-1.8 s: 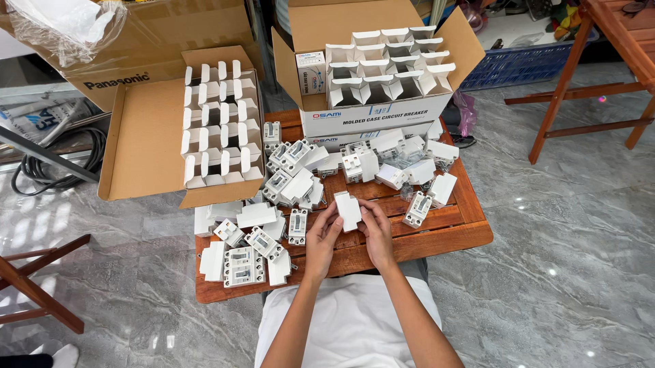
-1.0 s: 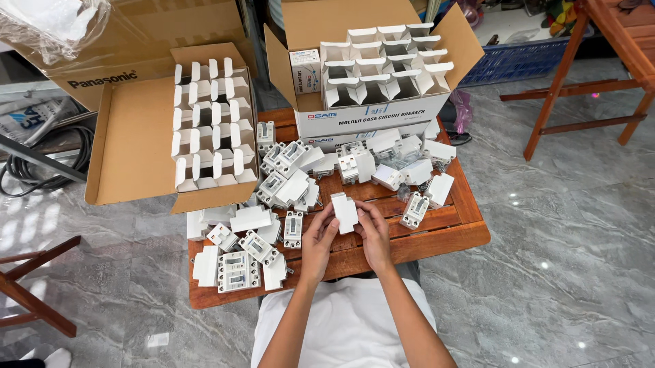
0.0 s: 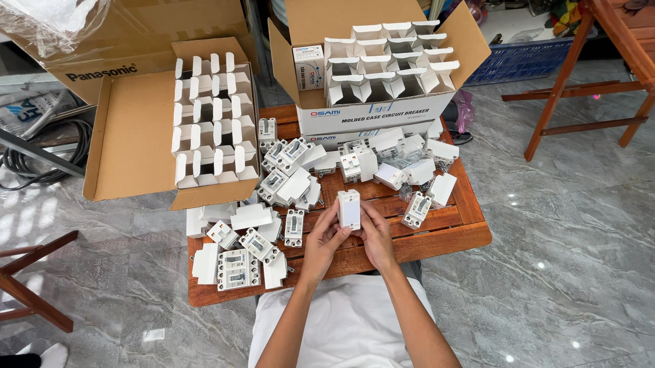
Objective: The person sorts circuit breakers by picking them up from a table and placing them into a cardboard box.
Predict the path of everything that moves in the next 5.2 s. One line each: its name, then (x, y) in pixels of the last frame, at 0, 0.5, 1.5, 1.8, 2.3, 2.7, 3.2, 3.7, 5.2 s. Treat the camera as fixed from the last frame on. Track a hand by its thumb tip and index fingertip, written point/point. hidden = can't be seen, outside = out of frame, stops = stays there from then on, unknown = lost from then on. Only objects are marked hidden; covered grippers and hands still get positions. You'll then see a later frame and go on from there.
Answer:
left hand: (350, 228)/(337, 200) (336, 221)/(331, 199) (331, 218)/(330, 200) (337, 221)/(326, 199) (334, 219)/(324, 196) (327, 217)/(324, 199) (337, 220)/(335, 201) (345, 225)/(345, 208) (347, 230)/(334, 202)
right hand: (361, 209)/(354, 196) (356, 212)/(351, 194) (355, 214)/(352, 196) (352, 218)/(349, 201) (354, 215)/(350, 196) (349, 220)/(348, 195) (358, 212)/(361, 184) (371, 205)/(359, 201) (360, 210)/(355, 197)

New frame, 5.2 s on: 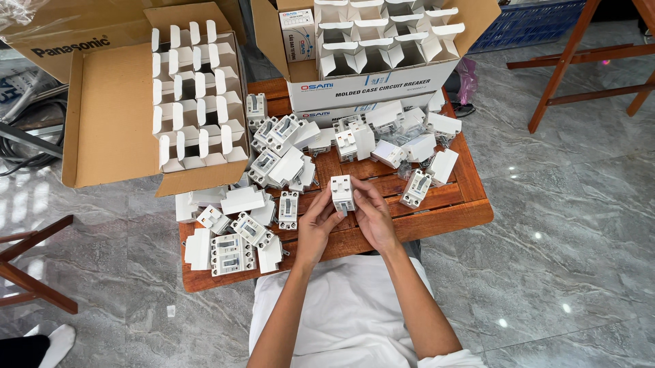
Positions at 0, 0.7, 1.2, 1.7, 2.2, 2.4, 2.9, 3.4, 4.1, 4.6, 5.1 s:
left hand: (343, 212)/(330, 183) (337, 211)/(326, 182) (338, 213)/(331, 190) (338, 207)/(324, 180) (337, 207)/(325, 181) (338, 208)/(326, 182) (343, 210)/(332, 183) (328, 202)/(323, 180) stops
right hand: (357, 191)/(352, 178) (337, 212)/(343, 178) (337, 213)/(344, 189) (339, 208)/(343, 174) (340, 204)/(344, 176) (342, 201)/(345, 177) (354, 194)/(349, 180) (348, 199)/(344, 175) (335, 211)/(334, 191) (333, 209)/(330, 204) (334, 204)/(343, 179)

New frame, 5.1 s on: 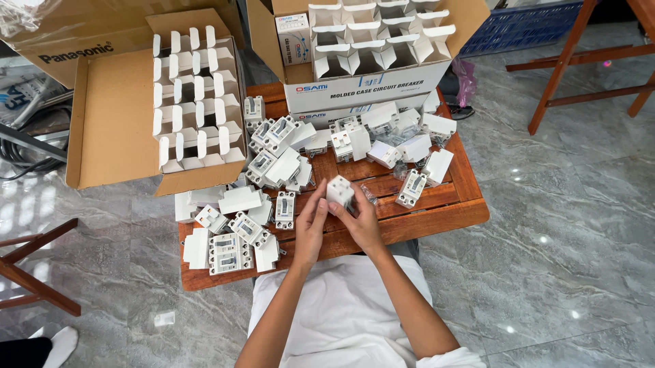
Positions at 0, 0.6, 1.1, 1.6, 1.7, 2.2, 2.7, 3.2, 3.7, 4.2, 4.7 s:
white circuit breaker: (340, 192) (343, 193) (342, 189) (345, 189) (345, 190) (357, 192) (331, 209) (334, 193) (327, 203) stops
small white product box: (325, 15) (325, 15) (323, 12) (330, 1) outside (312, 160) (319, 198) (328, 207) (329, 210) stops
left hand: (323, 199)/(323, 179) (348, 83)/(334, 75) (334, 6)/(326, 21) outside/(307, 35) outside/(308, 22) (315, 167)/(288, 139) (344, 220)/(318, 185) (349, 220)/(318, 189) (350, 219)/(319, 190) (354, 222)/(320, 190) (356, 225)/(319, 190)
right hand: (331, 204)/(341, 180) (340, 192)/(343, 179) (338, 189)/(340, 175) (342, 186)/(342, 175) (341, 188)/(341, 175) (359, 186)/(358, 184) (330, 218)/(341, 189) (328, 212)/(334, 181) (328, 218)/(330, 190) (329, 225)/(348, 218) (337, 215)/(345, 203)

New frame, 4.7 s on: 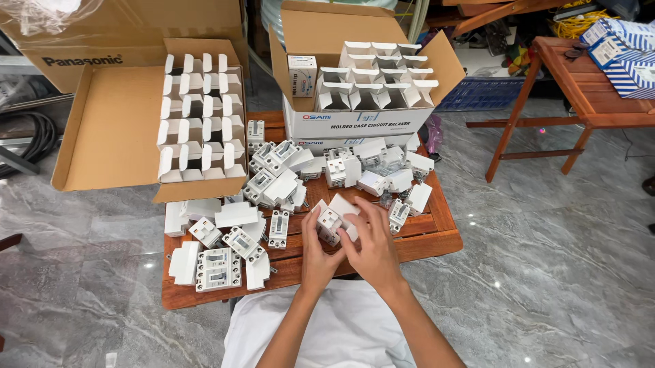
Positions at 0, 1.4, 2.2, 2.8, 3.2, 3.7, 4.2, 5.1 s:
small clear bag of screws: hidden (359, 225) (357, 236) (360, 220) (340, 229) (341, 232) hidden hidden
left hand: (351, 241)/(318, 207) (342, 233)/(313, 205) (340, 230)/(313, 204) (350, 238)/(315, 204) (350, 240)/(314, 205) (358, 243)/(314, 206) (348, 240)/(316, 208) (344, 239)/(321, 212)
right hand: (338, 228)/(346, 218) (360, 223)/(363, 217) (352, 244)/(353, 234) (365, 223)/(359, 222) (354, 233)/(341, 229) (364, 239)/(367, 216) (338, 227)/(335, 219) (328, 231)/(329, 224)

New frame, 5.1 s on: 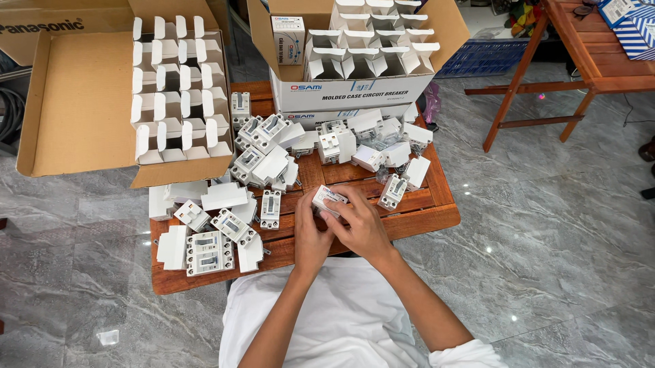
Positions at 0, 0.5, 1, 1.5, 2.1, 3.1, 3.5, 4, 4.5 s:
small white product box: (329, 202) (328, 203) (386, 59) (319, 2) (320, 11) (328, 33) stops
white circuit breaker: (232, 227) (232, 227) (232, 227) (232, 227) (232, 227) (232, 227) (232, 227) (239, 237) (339, 194)
left hand: (341, 218)/(316, 190) (336, 219)/(317, 187) (332, 162)/(317, 133) (324, 122)/(314, 83) (318, 118)/(313, 83) (325, 126)/(318, 91) (346, 234)/(345, 214) (276, 305)/(272, 292) (329, 204)/(325, 186)
right hand: (324, 211)/(325, 203) (330, 214)/(330, 192) (387, 76)/(407, 44) (319, 11)/outside (325, 16)/outside (395, 19)/(385, 14) (383, 189)/(376, 184) (242, 254)/(255, 234) (334, 211)/(353, 201)

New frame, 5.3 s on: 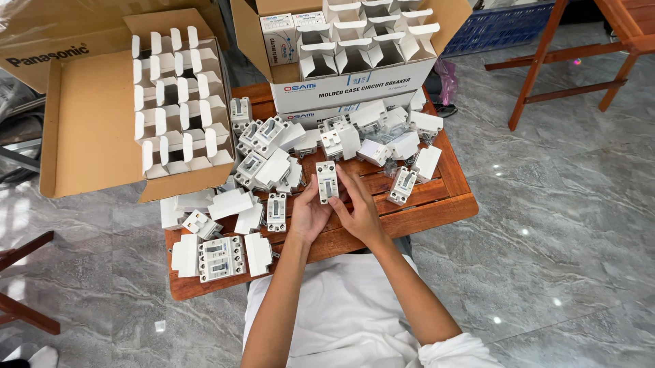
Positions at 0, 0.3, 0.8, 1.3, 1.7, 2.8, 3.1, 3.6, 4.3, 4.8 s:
white circuit breaker: (327, 182) (333, 186) (338, 188) (341, 189) (330, 184) (328, 185) (329, 184) (329, 183) (326, 185) (320, 179)
left hand: (314, 176)/(326, 171) (321, 181)/(332, 174) (327, 182)/(336, 170) (330, 183)/(338, 170) (318, 178)/(333, 168) (315, 177)/(332, 169) (315, 176)/(331, 167) (313, 173)/(323, 159) (311, 178)/(322, 169) (304, 171)/(316, 162)
right hand: (330, 194)/(335, 162) (334, 198)/(341, 163) (343, 196)/(344, 167) (345, 193)/(343, 177) (345, 187)/(335, 171) (339, 188)/(338, 160) (342, 186)/(339, 160) (345, 182)/(336, 164) (321, 199)/(322, 181) (320, 193)/(327, 172)

